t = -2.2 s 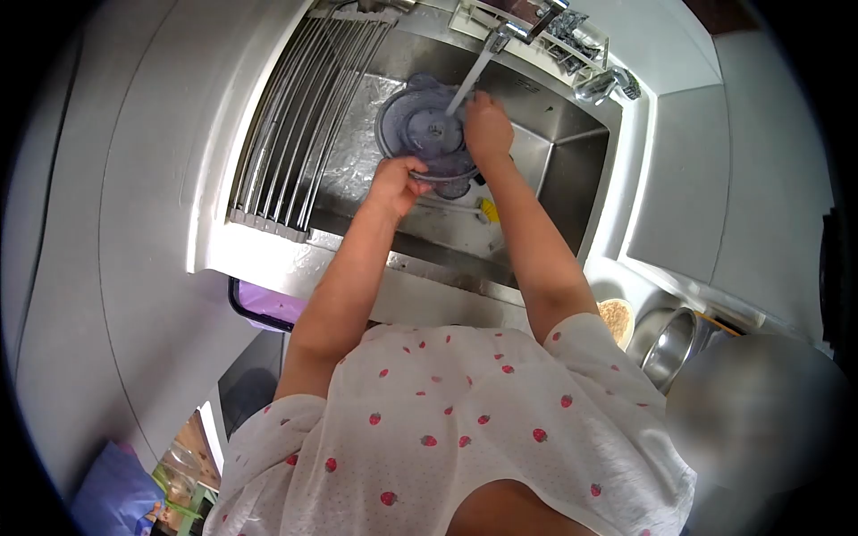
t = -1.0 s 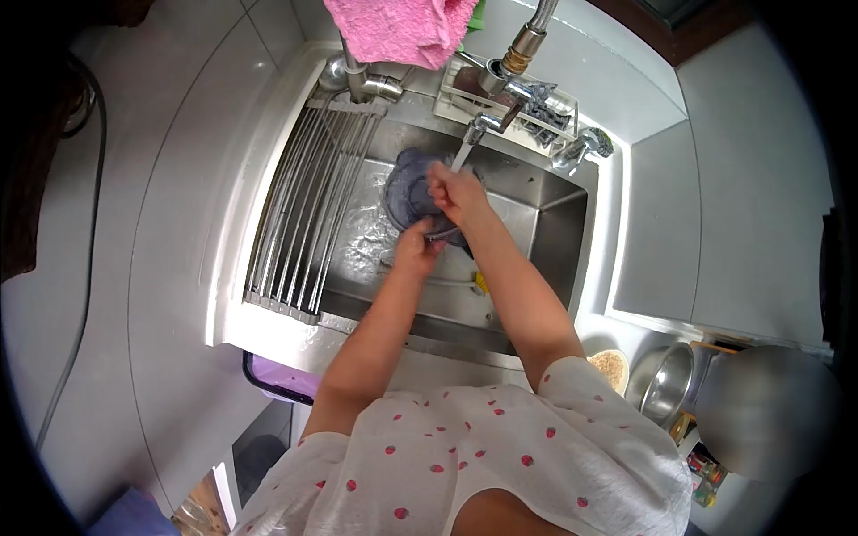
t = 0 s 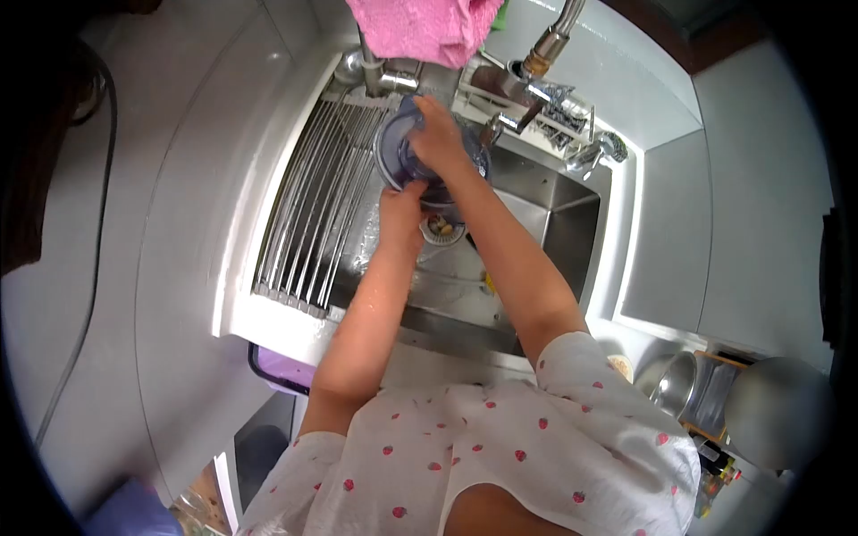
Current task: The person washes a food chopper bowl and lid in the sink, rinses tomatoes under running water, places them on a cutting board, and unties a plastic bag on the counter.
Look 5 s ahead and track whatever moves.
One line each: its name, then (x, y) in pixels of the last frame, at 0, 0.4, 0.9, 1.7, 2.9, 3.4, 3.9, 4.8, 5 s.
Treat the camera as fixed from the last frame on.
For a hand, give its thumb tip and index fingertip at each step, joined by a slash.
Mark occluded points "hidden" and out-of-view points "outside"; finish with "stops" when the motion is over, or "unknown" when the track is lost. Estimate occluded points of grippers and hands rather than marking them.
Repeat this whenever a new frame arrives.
translucent purple chopper lid: (426, 155) (426, 184) (436, 214) (483, 295) (294, 475) (236, 530) (182, 512) (153, 492) (153, 487)
left hand: (424, 178)/(427, 175) (404, 213)/(400, 196) (397, 231)/(391, 207) (424, 281)/(432, 265) (268, 479)/(256, 472) outside/(232, 532) (193, 528)/(195, 509) (191, 523)/(191, 511) (189, 525)/(190, 514)
right hand: (413, 127)/(424, 89) (464, 177)/(482, 142) (486, 217)/(492, 206) (548, 307)/(549, 303) (306, 467)/(287, 457) (249, 532)/(241, 524) (194, 511)/(192, 508) (159, 491)/(160, 491) (159, 486)/(160, 486)

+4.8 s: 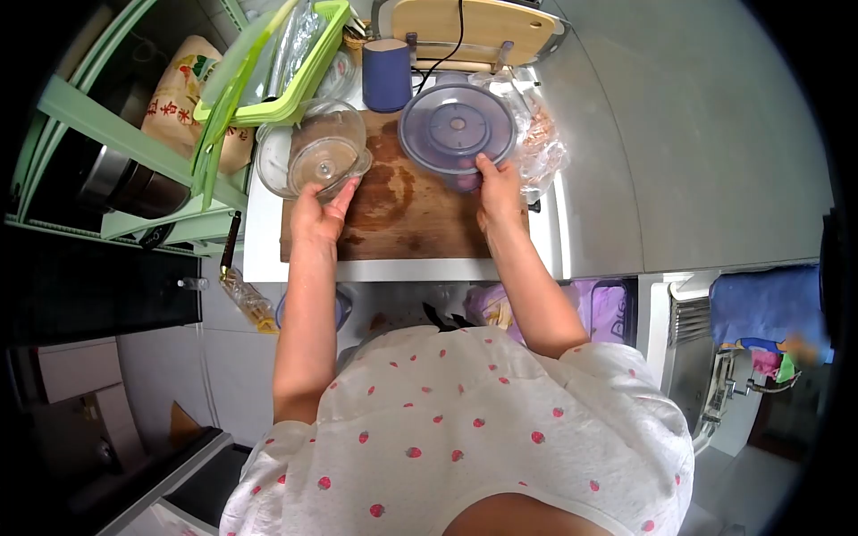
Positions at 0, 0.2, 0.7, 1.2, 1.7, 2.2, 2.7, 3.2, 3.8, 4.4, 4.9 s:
translucent purple chopper lid: (457, 130) (450, 127) (443, 122) (439, 123) (434, 119) (354, 83) (312, 30) (301, 31) (316, 33) (312, 23) (333, 16)
left hand: (321, 185)/(331, 183) (319, 181)/(333, 182) (312, 186)/(333, 194) (316, 190)/(331, 192) (319, 188)/(336, 192) (318, 190)/(334, 195) (331, 200)/(350, 205) (337, 175)/(355, 176) stops
right hand: (480, 154)/(474, 154) (468, 149)/(462, 149) (455, 142)/(455, 140) (449, 141)/(450, 140) (466, 140)/(456, 140) (392, 90)/(383, 95) (325, 35)/(320, 40) (317, 47)/(311, 68) (329, 43)/(326, 56) (321, 27)/(318, 36) (336, 17)/(347, 24)

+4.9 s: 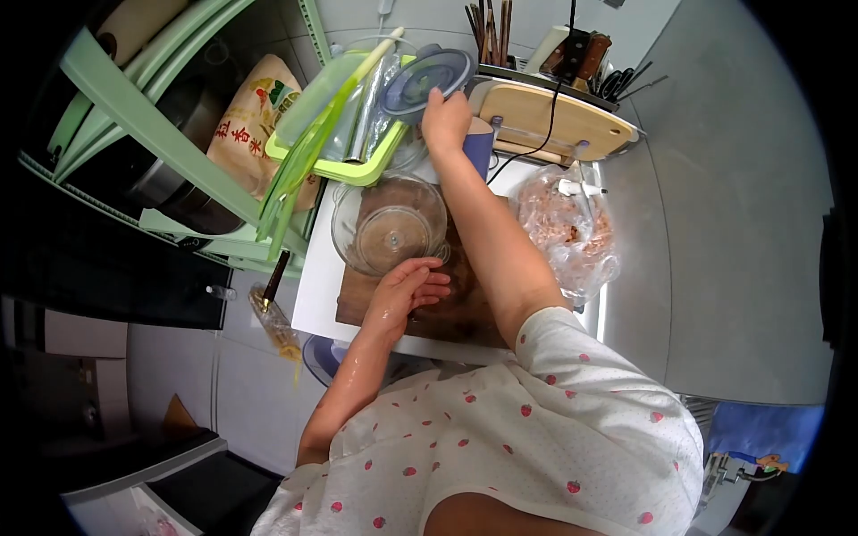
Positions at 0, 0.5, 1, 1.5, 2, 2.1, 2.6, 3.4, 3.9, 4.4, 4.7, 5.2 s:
right hand: (436, 91)/(443, 99) (409, 102)/(403, 124) (374, 225)/(376, 214) (436, 255)/(444, 232) (404, 316)/(404, 301) (357, 333)/(349, 309) (247, 482)/(228, 472) outside outside outside outside (156, 532)/(156, 535)

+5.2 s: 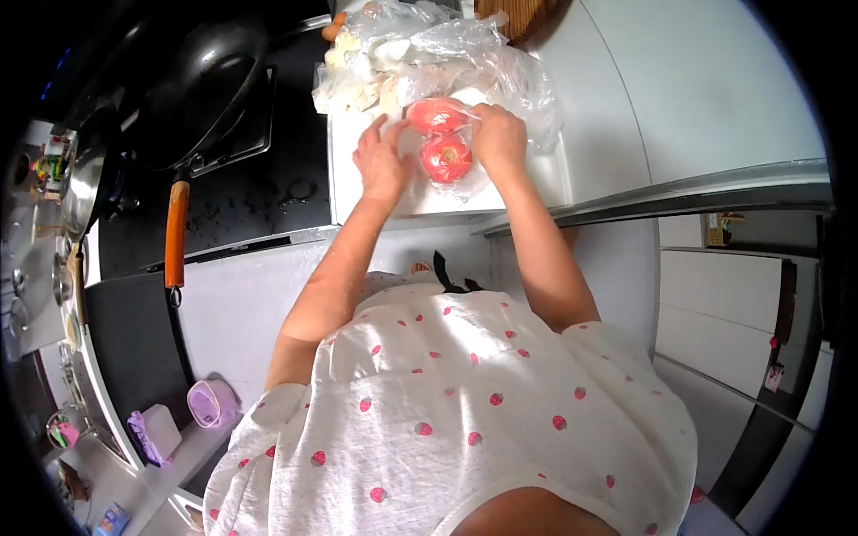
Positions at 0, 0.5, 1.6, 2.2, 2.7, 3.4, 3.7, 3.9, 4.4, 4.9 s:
clear plastic tomato bag: (446, 150) (457, 146) (462, 158) (466, 142) (455, 148) (460, 150) (465, 158) (465, 155) (470, 151) (485, 132)
smaller red tomato: (445, 158) (445, 158) (445, 158) (445, 158) (445, 158) (445, 158) (438, 165) (437, 165) (434, 154) (437, 134)
larger red tomato: (437, 115) (437, 115) (437, 115) (437, 115) (437, 115) (437, 115) (437, 115) (437, 115) (456, 122) (463, 109)
left hand: (405, 156)/(405, 123) (460, 156)/(465, 134) (423, 131)/(420, 130) (449, 139)/(417, 122) (394, 129)/(390, 128) (426, 150)/(431, 145) (410, 163)/(416, 149) (433, 187)/(420, 145) (451, 178)/(418, 135) (455, 161)/(430, 119)
right hand: (478, 123)/(477, 111) (485, 131)/(486, 129) (537, 100)/(538, 83) (482, 91)/(477, 87) (511, 115)/(507, 111) (466, 147)/(463, 149) (469, 177)/(471, 166) (454, 187)/(452, 167) (465, 147)/(462, 133) (468, 121)/(474, 100)

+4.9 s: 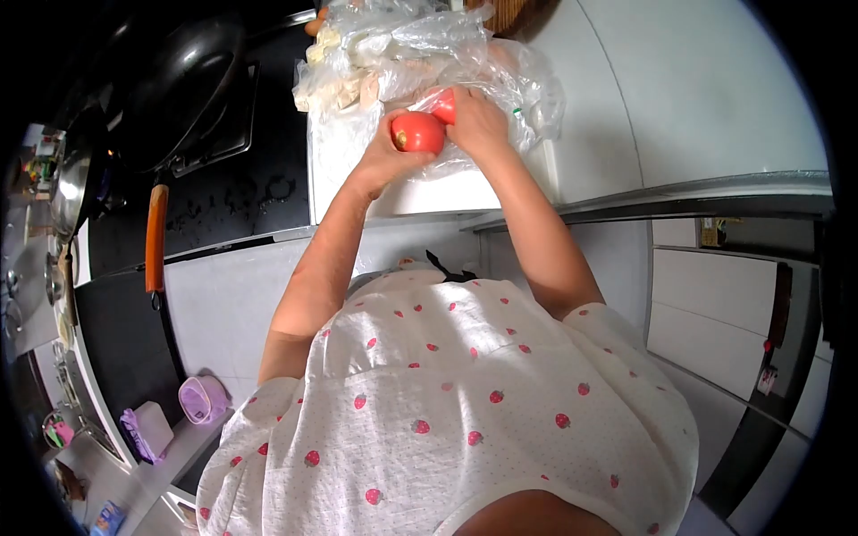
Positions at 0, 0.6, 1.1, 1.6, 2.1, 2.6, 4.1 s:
clear plastic tomato bag: (463, 131) (480, 136) (480, 136) (480, 136) (480, 136) (480, 136) hidden
smaller red tomato: (417, 133) (412, 120) (431, 128) (402, 113) (348, 142) (209, 336) (182, 528)
larger red tomato: (446, 106) (471, 121) (522, 71) (477, 111) (431, 94) (200, 324) (163, 523)
left hand: (434, 161)/(410, 116) (429, 134)/(403, 109) (449, 147)/(419, 107) (408, 108)/(391, 104) (321, 130)/(364, 122) (189, 343)/(202, 303) outside/(183, 528)
right hand: (450, 118)/(457, 96) (462, 143)/(475, 106) (508, 80)/(534, 53) (466, 110)/(495, 87) (449, 82)/(454, 63) (217, 302)/(222, 262) (163, 518)/(165, 513)

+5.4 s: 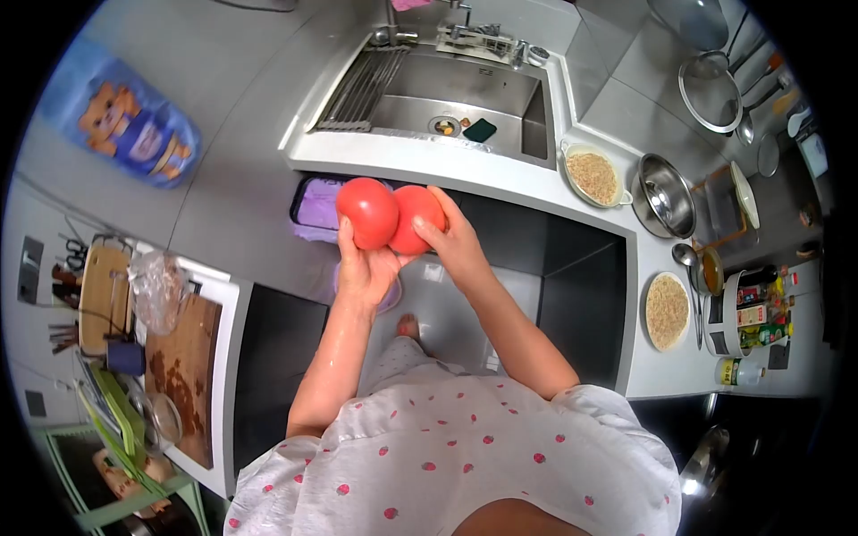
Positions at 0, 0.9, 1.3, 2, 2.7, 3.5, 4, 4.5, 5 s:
smaller red tomato: (366, 213) (419, 72) (432, 64) (455, 50) (454, 48) (454, 50) (439, 65) stops
larger red tomato: (414, 220) (441, 82) (447, 80) (452, 71) (461, 55) (464, 59) (451, 78) stops
left hand: (343, 213)/(387, 195) (401, 65)/(425, 71) (426, 56)/(433, 73) (445, 48)/(449, 51) (448, 45)/(448, 47) (444, 48)/(447, 47) (439, 56)/(444, 71) (433, 57)/(449, 69) (427, 60)/(450, 71)
right hand: (415, 222)/(431, 189) (441, 73)/(441, 74) (450, 63)/(447, 61) (425, 39)/(424, 29) (417, 27)/(417, 21) (419, 30)/(421, 22) (438, 52)/(438, 56) (442, 50)/(443, 55) (436, 46)/(439, 56)

